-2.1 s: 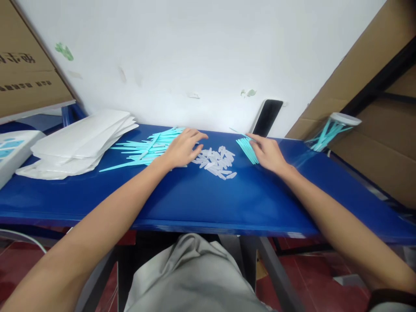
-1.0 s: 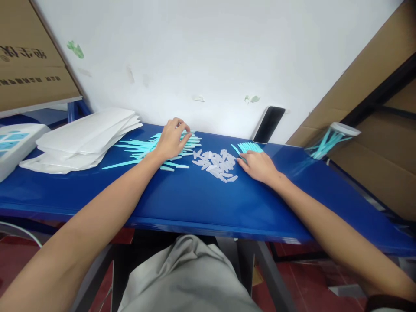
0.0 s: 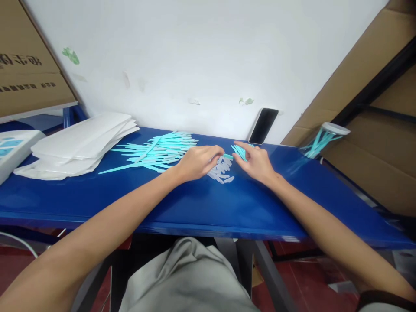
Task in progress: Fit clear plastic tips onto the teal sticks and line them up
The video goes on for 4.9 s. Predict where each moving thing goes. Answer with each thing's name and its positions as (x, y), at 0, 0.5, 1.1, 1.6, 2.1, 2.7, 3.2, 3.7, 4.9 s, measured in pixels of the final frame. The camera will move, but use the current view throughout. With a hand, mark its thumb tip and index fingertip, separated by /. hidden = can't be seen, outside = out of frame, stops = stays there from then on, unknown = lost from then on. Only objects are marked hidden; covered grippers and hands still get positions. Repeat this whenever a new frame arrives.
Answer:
teal stick: (222, 155) (220, 147) (246, 142) hidden hidden hidden hidden hidden hidden
teal stick: hidden hidden hidden hidden hidden hidden (182, 157) (182, 153) (186, 141)
left hand: (216, 156)/(221, 155) (213, 145)/(212, 143) (199, 139)/(192, 150) (191, 143)/(190, 143) (189, 150)/(191, 151) (194, 151)/(195, 152) (185, 150)/(181, 152) (186, 156)/(181, 157) (189, 137)/(187, 135)
right hand: (235, 154)/(234, 143) (229, 159)/(223, 142) (253, 146)/(248, 144) (246, 153)/(240, 148) (246, 153)/(242, 152) (240, 156)/(242, 160) (242, 156)/(237, 155) (241, 158)/(236, 155) (244, 151)/(235, 150)

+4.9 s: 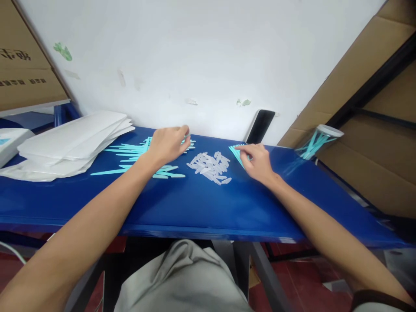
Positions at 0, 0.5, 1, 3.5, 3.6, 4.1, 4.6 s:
teal stick: (183, 141) (221, 149) (218, 153) hidden hidden hidden hidden
left hand: (187, 138)/(184, 136) (211, 148)/(214, 141) (209, 147)/(198, 157) outside (259, 202)/(252, 193) (183, 149)/(183, 146) (185, 151)/(186, 152)
right hand: (242, 152)/(233, 151) (235, 155)/(230, 140) (231, 159)/(223, 154) (243, 157)/(242, 159) (242, 157)/(243, 162) (240, 156)/(235, 152) (221, 173)/(215, 176)

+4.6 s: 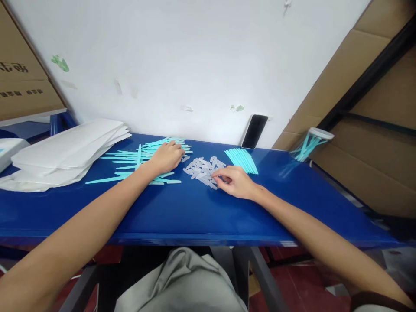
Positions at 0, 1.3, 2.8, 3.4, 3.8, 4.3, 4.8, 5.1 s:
teal stick: hidden hidden hidden hidden hidden hidden (188, 148) (216, 160)
left hand: (181, 157)/(182, 158) (189, 147)/(184, 154) (181, 157)/(182, 150) (183, 158)/(184, 153) (182, 158)/(184, 154) (181, 153)/(183, 153) (193, 146)/(194, 144) (211, 165)/(213, 162)
right hand: (216, 178)/(211, 181) (241, 153)/(233, 146) (242, 155)/(237, 152) (239, 161)/(236, 158) (236, 162)/(235, 163) (237, 162)/(236, 162) (232, 160)/(243, 170) (222, 170)/(224, 168)

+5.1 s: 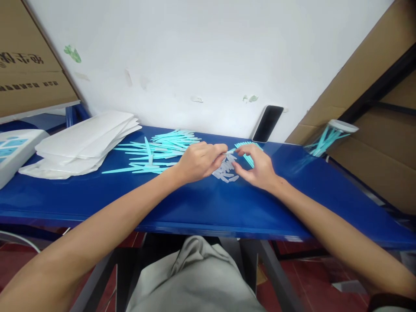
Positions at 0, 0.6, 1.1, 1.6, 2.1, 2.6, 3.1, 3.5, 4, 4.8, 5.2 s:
teal stick: (229, 152) (227, 153) (227, 143) (244, 143) hidden hidden hidden hidden hidden hidden hidden
teal stick: hidden hidden hidden hidden (190, 149) (192, 140) (195, 128) (228, 161) (225, 155) (215, 153) (215, 153)
clear plastic tip: hidden (218, 148) (208, 136) hidden hidden hidden hidden hidden hidden hidden hidden
left hand: (225, 156)/(227, 153) (216, 149)/(217, 146) (204, 135)/(203, 142) (196, 146)/(197, 143) (188, 148)/(189, 148) (183, 142)/(185, 144) (192, 131)/(195, 129) (225, 164)/(226, 163) (232, 165)/(225, 165) (217, 156)/(207, 155) (218, 156)/(205, 156)
right hand: (235, 162)/(237, 160) (231, 161)/(227, 154) (241, 152)/(232, 145) (247, 153)/(242, 148) (243, 160)/(239, 156) (239, 157)/(241, 162) (240, 152)/(236, 144) (232, 165)/(224, 149) (231, 169)/(227, 165) (233, 167)/(220, 156) (233, 166)/(220, 156)

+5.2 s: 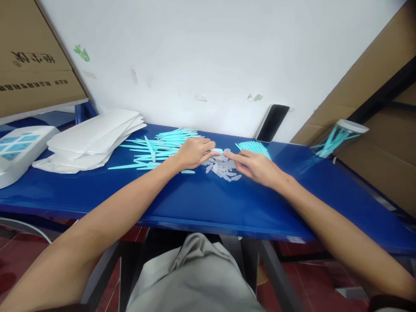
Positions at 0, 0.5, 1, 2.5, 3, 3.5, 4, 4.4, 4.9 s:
teal stick: (218, 152) (250, 138) (249, 146) hidden hidden hidden hidden hidden hidden
left hand: (221, 154)/(208, 155) (214, 151)/(198, 157) (210, 149)/(205, 148) (186, 139)/(183, 144) (186, 140)/(184, 143) (186, 140)/(184, 143) (187, 140)/(186, 131) (187, 142)/(187, 139) (187, 142)/(187, 137)
right hand: (236, 165)/(223, 155) (255, 152)/(248, 143) (254, 152)/(246, 146) (250, 155)/(249, 160) (249, 151)/(244, 148) (247, 153)/(244, 152) (244, 156)/(238, 155) stops

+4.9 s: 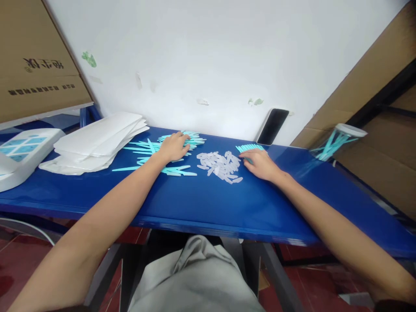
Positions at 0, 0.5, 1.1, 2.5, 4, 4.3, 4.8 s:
teal stick: hidden hidden (198, 131) (229, 155) (230, 158) (225, 156) (227, 154)
left hand: (189, 145)/(189, 139) (187, 145)/(189, 142) (193, 134)/(195, 132) (224, 156)/(223, 160) (221, 150)/(213, 159) (216, 146)/(209, 155) (221, 141)/(210, 154)
right hand: (245, 160)/(238, 157) (247, 157)/(239, 157) (249, 154)/(243, 155) (236, 162)/(233, 167) (235, 165)/(229, 157) (232, 168)/(224, 158) (235, 162)/(228, 157)

